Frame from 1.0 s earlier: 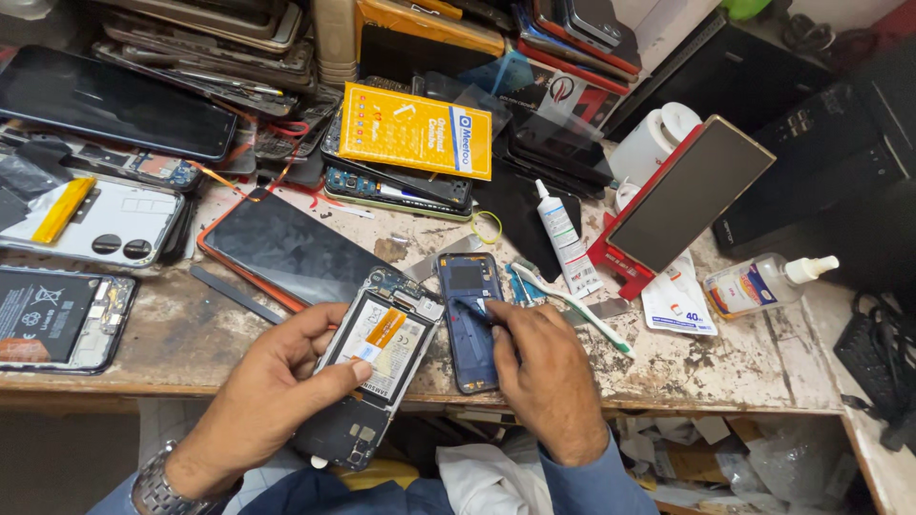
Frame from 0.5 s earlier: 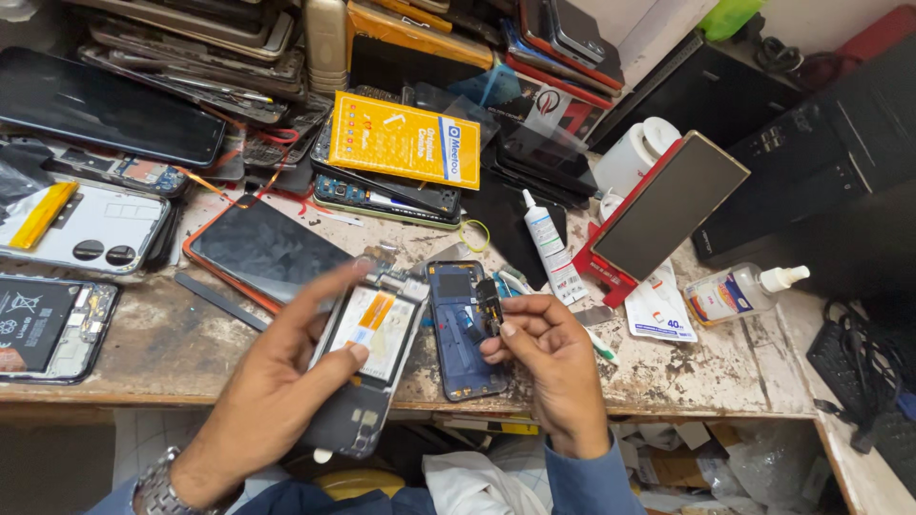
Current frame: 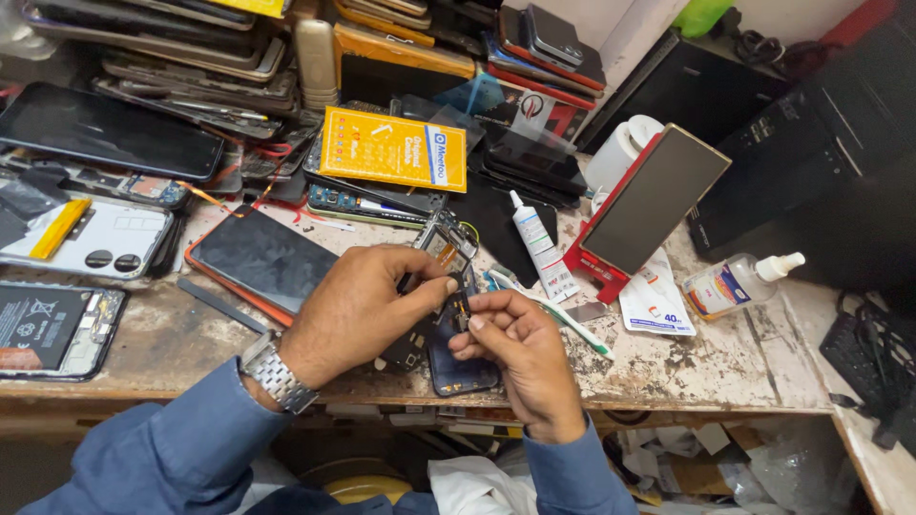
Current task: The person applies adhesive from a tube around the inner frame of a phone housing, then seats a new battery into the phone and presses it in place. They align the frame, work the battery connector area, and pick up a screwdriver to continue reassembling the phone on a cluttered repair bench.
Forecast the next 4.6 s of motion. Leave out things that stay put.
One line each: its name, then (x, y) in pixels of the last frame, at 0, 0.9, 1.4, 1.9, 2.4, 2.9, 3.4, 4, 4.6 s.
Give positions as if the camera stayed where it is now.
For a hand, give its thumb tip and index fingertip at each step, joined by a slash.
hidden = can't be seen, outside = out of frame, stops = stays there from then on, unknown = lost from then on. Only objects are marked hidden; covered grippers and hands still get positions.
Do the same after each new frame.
opened phone with exposed battery: (426, 286) (437, 285) (430, 283) (429, 283) (423, 286) (408, 346) (380, 382) (374, 409) (378, 409)
small black speaker module: (459, 309) (468, 297) (470, 290) (467, 292) (458, 295) (437, 369) (463, 345) (407, 341) (408, 341)
left hand: (448, 286)/(437, 283) (462, 273)/(449, 271) (453, 271)/(442, 269) (451, 275)/(440, 272) (436, 280)/(430, 280) (417, 356)/(412, 352) (385, 372)/(396, 321) (381, 403)/(387, 329) (383, 404)/(383, 332)
right hand: (479, 318)/(472, 307) (478, 317)/(473, 304) (475, 319)/(479, 294) (473, 318)/(470, 308) (490, 321)/(480, 311) (466, 377)/(459, 381) (479, 381)/(486, 361) (432, 380)/(424, 347) (434, 385)/(424, 347)

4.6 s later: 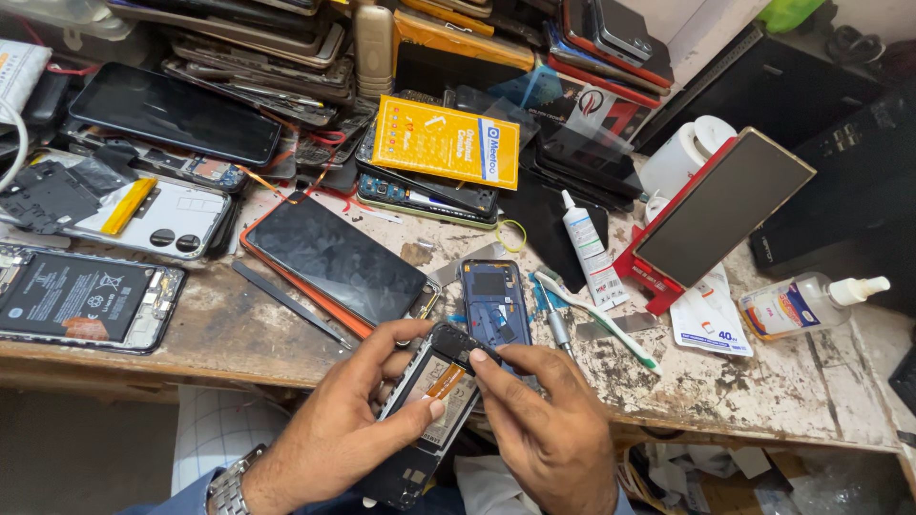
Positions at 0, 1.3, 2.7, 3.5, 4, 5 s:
opened phone with exposed battery: (426, 412) (409, 431) (424, 423) (449, 420) (390, 391) (438, 336)
small black speaker module: (461, 345) (442, 367) (437, 357) (507, 354) (362, 467) (442, 407)
silver precision screwdriver: (558, 326) (558, 326) (558, 326) (561, 322) (562, 320) (599, 348)
left hand: (432, 408)/(434, 332) (407, 352)/(429, 355) (428, 370)/(434, 349) (396, 443)/(435, 388) (388, 376)/(399, 333) (436, 339)/(444, 283)
right hand: (483, 392)/(479, 354) (469, 387)/(466, 358) (461, 367)/(479, 333) (480, 371)/(501, 305) (572, 330)/(585, 316) (596, 360)/(601, 348)

